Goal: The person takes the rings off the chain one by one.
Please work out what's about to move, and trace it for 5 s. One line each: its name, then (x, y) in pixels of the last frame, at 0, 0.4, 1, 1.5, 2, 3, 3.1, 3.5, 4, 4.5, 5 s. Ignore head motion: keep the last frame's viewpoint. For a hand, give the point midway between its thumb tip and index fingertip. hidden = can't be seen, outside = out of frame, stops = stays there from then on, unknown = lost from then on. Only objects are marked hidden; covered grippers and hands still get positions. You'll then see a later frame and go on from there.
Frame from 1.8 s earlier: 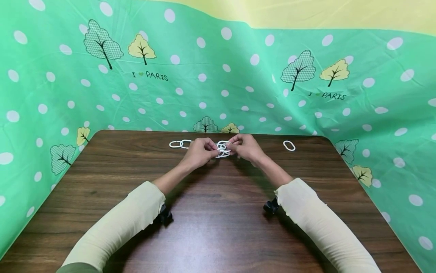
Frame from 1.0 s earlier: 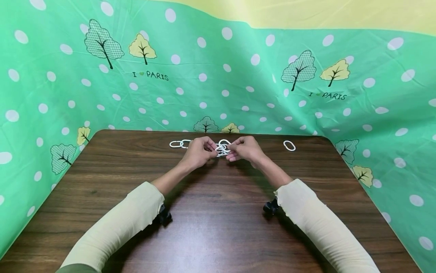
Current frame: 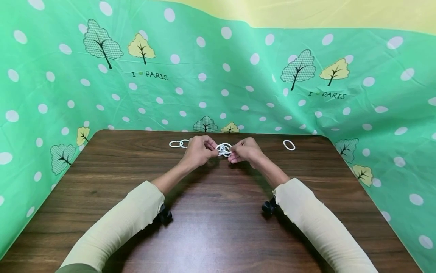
white oval plastic ring: (227, 148) (228, 147) (248, 143) (261, 142) (269, 143) (284, 142) (285, 142) (292, 142) (298, 143) (302, 144) (301, 146)
right hand: (237, 151) (240, 149) (258, 145) (271, 145) (280, 145) (295, 145) (297, 144) (302, 145) (308, 145) (313, 146) (313, 148)

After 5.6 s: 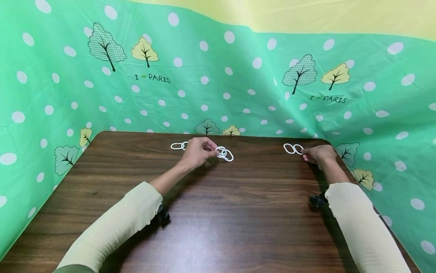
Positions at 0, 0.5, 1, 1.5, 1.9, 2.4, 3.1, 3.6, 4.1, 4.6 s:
right hand: (312, 151) (310, 152) (309, 152) (309, 152) (310, 149) (307, 146) (281, 143) (270, 145) (260, 148) (248, 149)

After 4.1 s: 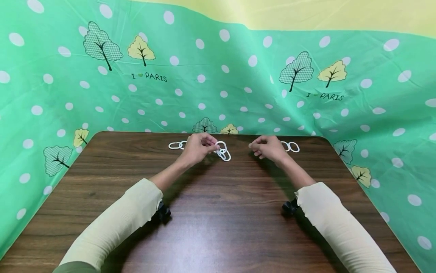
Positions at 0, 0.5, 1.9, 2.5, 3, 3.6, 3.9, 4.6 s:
right hand: (257, 146) (246, 148) (231, 149) (230, 147) stops

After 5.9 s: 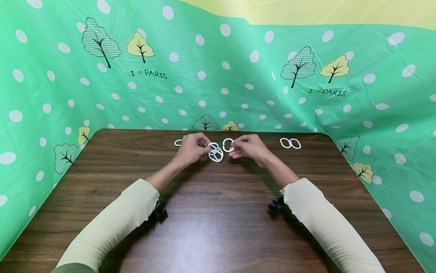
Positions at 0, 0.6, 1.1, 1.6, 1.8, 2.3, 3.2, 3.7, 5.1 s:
white oval plastic ring: (228, 145) (234, 148) (241, 147) (248, 147) (252, 148) (259, 148) stops
right hand: (239, 145) (245, 146) (252, 146) (259, 146) (263, 146) (269, 147) (273, 148) (273, 149) (271, 147)

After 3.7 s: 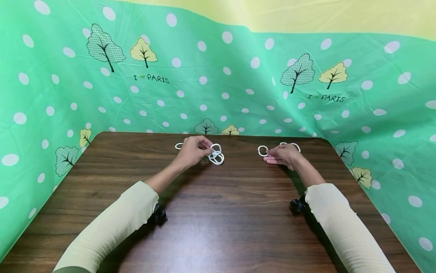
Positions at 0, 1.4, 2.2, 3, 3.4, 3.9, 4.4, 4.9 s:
right hand: (273, 153) (270, 150) (250, 150) (229, 149) stops

